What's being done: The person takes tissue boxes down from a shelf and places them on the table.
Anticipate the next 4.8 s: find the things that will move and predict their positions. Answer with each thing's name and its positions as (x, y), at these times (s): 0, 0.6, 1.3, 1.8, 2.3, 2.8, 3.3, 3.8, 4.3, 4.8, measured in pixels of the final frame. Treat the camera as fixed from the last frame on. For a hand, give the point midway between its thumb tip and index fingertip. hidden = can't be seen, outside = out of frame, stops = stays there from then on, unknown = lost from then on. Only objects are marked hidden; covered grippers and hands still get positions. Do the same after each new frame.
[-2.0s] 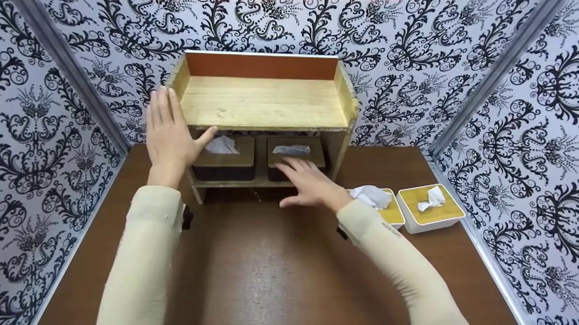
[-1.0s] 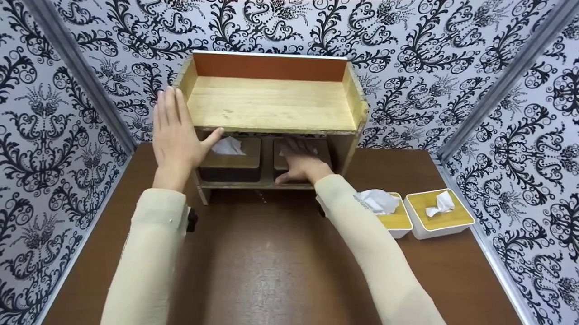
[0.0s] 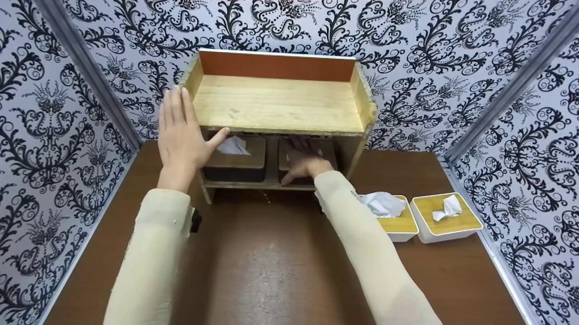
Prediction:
dark tissue box with wooden lid: (307, 158) (307, 158) (306, 164) (306, 177) (308, 195) (315, 212) (321, 230) (324, 248) (336, 264) (355, 271)
right hand: (282, 161) (282, 161) (278, 171) (277, 183) (280, 201) (287, 217) (292, 236) (297, 255) (308, 269) (329, 276)

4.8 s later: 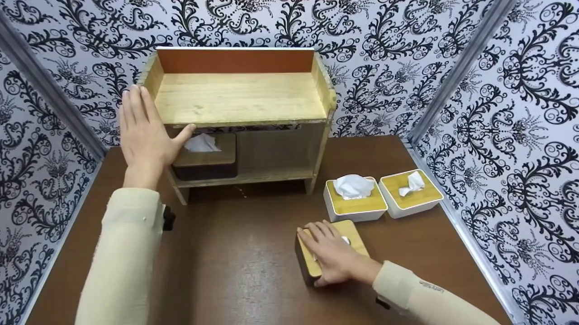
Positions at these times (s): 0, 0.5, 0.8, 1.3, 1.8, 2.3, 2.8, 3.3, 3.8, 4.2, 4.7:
dark tissue box with wooden lid: (331, 250) (360, 250) (378, 247) (412, 243) (424, 240) (430, 237) stops
right hand: (308, 259) (338, 260) (358, 258) (390, 250) (405, 246) (412, 244) (405, 241) (398, 228) (373, 217) (345, 216) (301, 215)

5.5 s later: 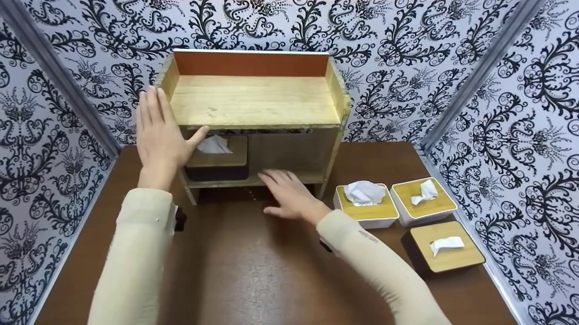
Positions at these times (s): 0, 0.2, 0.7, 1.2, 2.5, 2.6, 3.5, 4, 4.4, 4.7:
dark tissue box with wooden lid: (217, 157) (217, 157) (217, 157) (217, 157) (216, 156) (215, 157) (238, 164) (255, 176) (266, 188) (272, 195)
right hand: (262, 194) (253, 186) (238, 164) (230, 158) (221, 158) (222, 158) (251, 179) (262, 180) (272, 191) (277, 198)

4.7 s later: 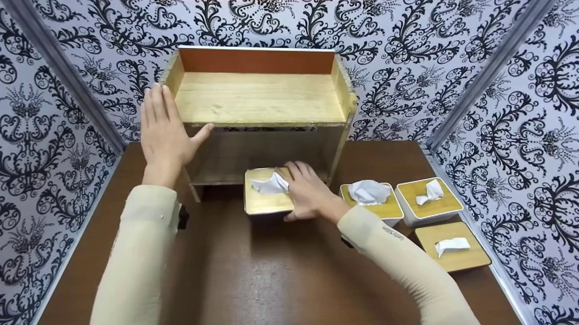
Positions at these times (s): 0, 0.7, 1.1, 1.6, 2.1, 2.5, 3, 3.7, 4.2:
dark tissue box with wooden lid: (276, 193) (289, 213) (301, 227) (317, 242) (336, 254) (354, 254) (375, 254) (384, 253) (384, 253)
right hand: (281, 196) (295, 217) (306, 230) (321, 244) (339, 255) (357, 257) (378, 257) (386, 257) (387, 258)

